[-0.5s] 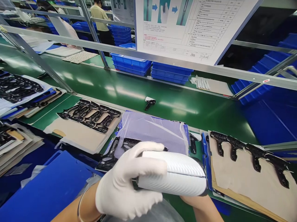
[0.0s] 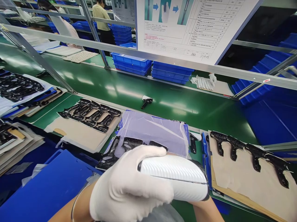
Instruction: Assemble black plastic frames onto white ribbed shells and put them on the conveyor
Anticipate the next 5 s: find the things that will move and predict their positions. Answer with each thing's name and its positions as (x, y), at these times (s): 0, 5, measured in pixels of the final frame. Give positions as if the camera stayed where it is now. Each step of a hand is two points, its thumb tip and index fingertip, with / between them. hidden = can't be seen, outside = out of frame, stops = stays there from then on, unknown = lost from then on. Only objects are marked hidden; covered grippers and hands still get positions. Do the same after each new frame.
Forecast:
left hand: (169, 204)/(174, 184) (58, 117)/(57, 117)

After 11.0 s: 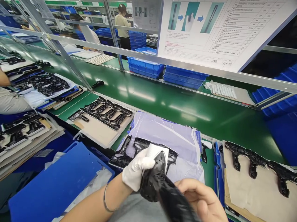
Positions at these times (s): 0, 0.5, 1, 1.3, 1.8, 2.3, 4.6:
white ribbed shell with black frame: hidden hidden (159, 158) (174, 162) (187, 164) hidden (198, 125)
left hand: (157, 163)/(164, 162) (163, 184)/(157, 143) (159, 213)/(156, 149) (166, 218)/(158, 152) (170, 197)/(163, 157) (171, 215)/(167, 159) (156, 166)/(155, 168)

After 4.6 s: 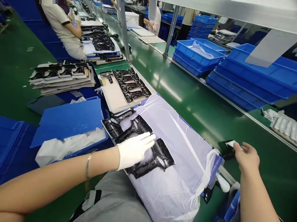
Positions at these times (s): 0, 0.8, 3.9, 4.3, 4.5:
white ribbed shell with black frame: (231, 148) (196, 20) stops
white ribbed shell with black frame: (155, 157) (139, 131) (129, 161) (139, 150) (144, 161)
left hand: (142, 156)/(138, 157) (127, 126)/(129, 123) (115, 154)/(141, 130) unknown
right hand: (235, 139)/(238, 138) (142, 164)/(151, 162) unknown

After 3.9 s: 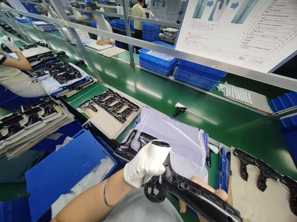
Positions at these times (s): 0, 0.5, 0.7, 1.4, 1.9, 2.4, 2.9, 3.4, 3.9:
white ribbed shell with black frame: (167, 173) (174, 166) (176, 169) (191, 184) (200, 196) (189, 181) (200, 124) hidden hidden
white ribbed shell with black frame: (125, 148) (125, 148) (125, 148) (125, 148) (125, 148) (125, 148) (125, 148) (125, 148) (130, 138)
left hand: (167, 174)/(167, 154) (170, 186)/(165, 144) (169, 192)/(164, 146) (172, 208)/(168, 159) outside/(174, 163) (174, 187)/(174, 155) (160, 145)/(165, 148) (141, 163)/(137, 159) (130, 149)/(134, 149)

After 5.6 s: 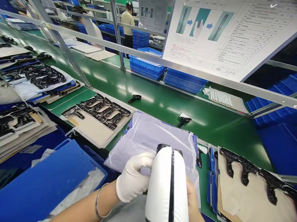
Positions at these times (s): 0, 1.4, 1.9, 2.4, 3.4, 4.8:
white ribbed shell with black frame: (166, 184) (167, 197) (162, 176) (149, 173) (162, 173) (177, 190)
left hand: (162, 181)/(158, 174) (165, 199)/(160, 193) (160, 200)/(167, 157) unknown

